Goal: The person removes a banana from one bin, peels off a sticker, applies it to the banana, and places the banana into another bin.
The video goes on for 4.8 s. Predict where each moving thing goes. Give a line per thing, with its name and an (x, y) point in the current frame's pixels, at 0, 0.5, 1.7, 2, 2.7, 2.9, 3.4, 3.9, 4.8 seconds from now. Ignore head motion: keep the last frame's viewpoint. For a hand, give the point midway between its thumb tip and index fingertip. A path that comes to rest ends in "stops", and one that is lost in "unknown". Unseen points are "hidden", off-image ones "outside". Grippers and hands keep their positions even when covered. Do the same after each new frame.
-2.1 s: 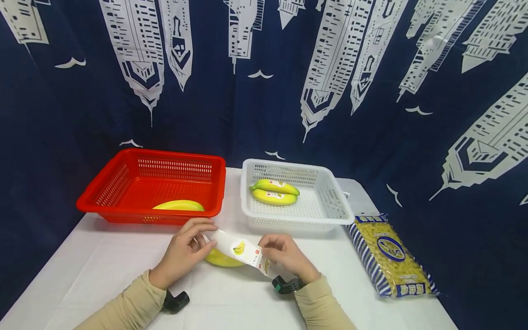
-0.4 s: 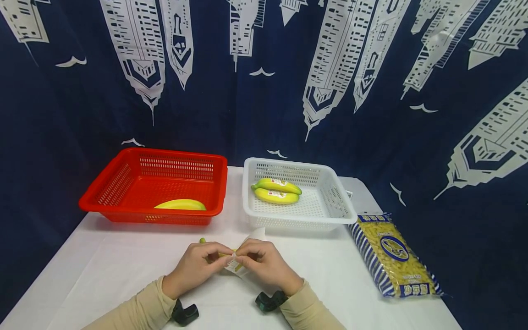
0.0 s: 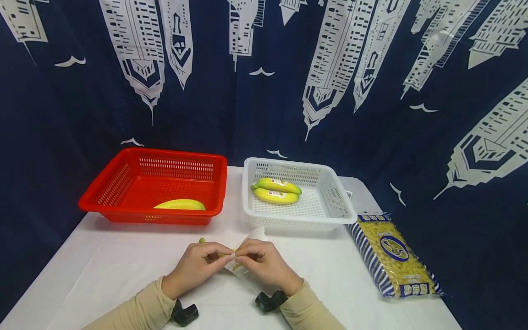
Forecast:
banana label sticker: (235, 266) (235, 266) (234, 265) (235, 266) (235, 265) (234, 264) (234, 264) (232, 255) (231, 252)
white sticker backing strip: (245, 260) (245, 262) (245, 261) (245, 262) (244, 261) (245, 261) (244, 260) (243, 248) (243, 248)
left hand: (239, 258) (239, 258) (235, 255) (237, 258) (234, 257) (236, 258) (236, 255) (232, 251) (231, 250)
right hand: (239, 260) (240, 259) (241, 258) (240, 259) (240, 259) (240, 259) (241, 258) (244, 255) (253, 251)

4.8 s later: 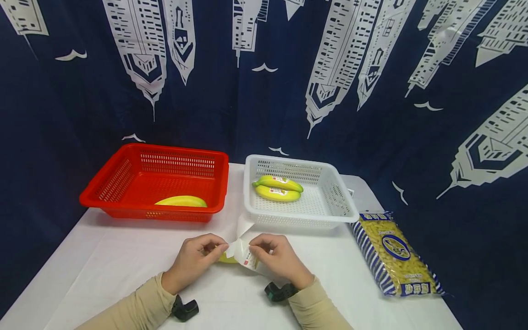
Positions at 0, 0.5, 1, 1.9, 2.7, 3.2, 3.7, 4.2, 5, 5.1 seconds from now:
white sticker backing strip: (244, 246) (249, 243) (253, 242) (256, 240) (257, 239) (260, 237) (270, 233) (292, 233) (300, 235) (300, 235)
right hand: (254, 249) (264, 244) (271, 241) (277, 238) (279, 238) (281, 237) (292, 230) (307, 234) (258, 238) (255, 239)

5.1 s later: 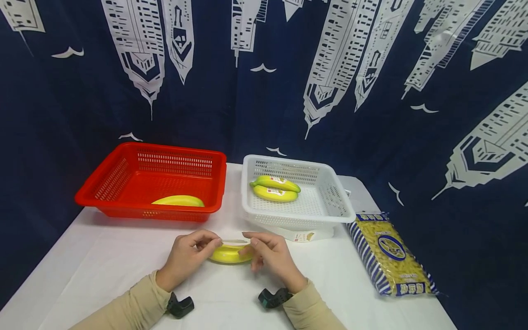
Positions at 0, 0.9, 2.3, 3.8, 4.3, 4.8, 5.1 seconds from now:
banana label sticker: (236, 242) (235, 243) (234, 250) stops
right hand: (253, 238) (252, 239) (248, 247) (246, 252) stops

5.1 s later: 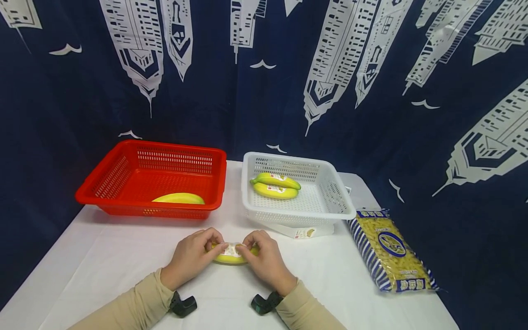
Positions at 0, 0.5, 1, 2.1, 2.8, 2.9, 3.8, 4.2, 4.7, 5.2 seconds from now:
banana label sticker: (233, 249) (233, 249) (233, 250) (233, 252) (233, 253) (233, 253) (233, 254) (234, 253) (235, 252) (243, 252)
left hand: (229, 246) (229, 247) (229, 246) (230, 246) (228, 247) (229, 246) (238, 257) (237, 254) (233, 251) (234, 245)
right hand: (247, 248) (246, 249) (246, 247) (245, 249) (246, 248) (246, 247) (240, 256) (242, 256) (248, 253) (262, 253)

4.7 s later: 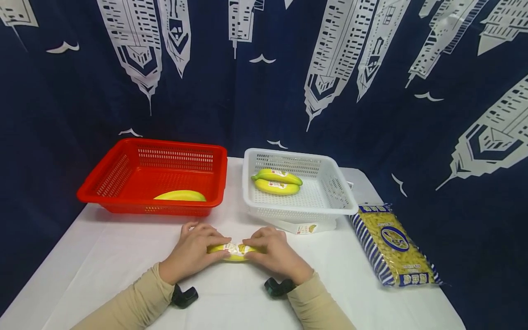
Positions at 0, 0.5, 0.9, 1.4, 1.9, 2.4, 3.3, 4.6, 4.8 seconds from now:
yellow banana: (235, 253) (241, 253) (244, 253) (250, 254) (268, 245) (286, 208) (276, 198) stops
banana label sticker: (237, 248) (245, 249) (250, 251) (255, 251) (274, 244) (292, 208) (279, 195) stops
left hand: (235, 248) (236, 242) (249, 208) (256, 200) (255, 201) (255, 200) (254, 201) (255, 200) (259, 198)
right hand: (250, 250) (264, 250) (269, 252) (273, 255) (290, 246) (309, 213) (297, 196) (289, 171) (279, 167)

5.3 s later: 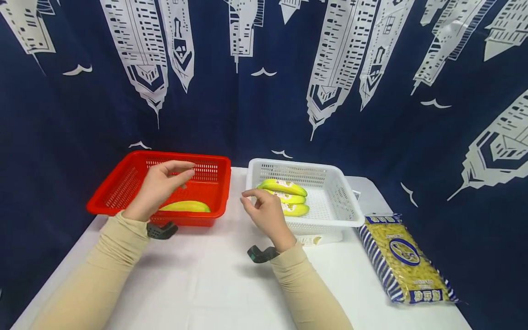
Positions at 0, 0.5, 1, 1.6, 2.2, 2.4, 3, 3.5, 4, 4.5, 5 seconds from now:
yellow banana: (185, 207) (185, 207) (185, 207) (186, 193) (184, 180) (183, 178) (198, 166) (208, 210) (241, 241) (237, 264) (236, 274)
left hand: (200, 169) (182, 172) (191, 204) (181, 200) (180, 190) (180, 188) (198, 176) (212, 212) (218, 238) (220, 246) (221, 258)
right hand: (246, 199) (223, 216) (222, 216) (222, 215) (223, 215) (223, 215) (222, 214) (225, 229) (264, 254) (265, 262) (266, 264)

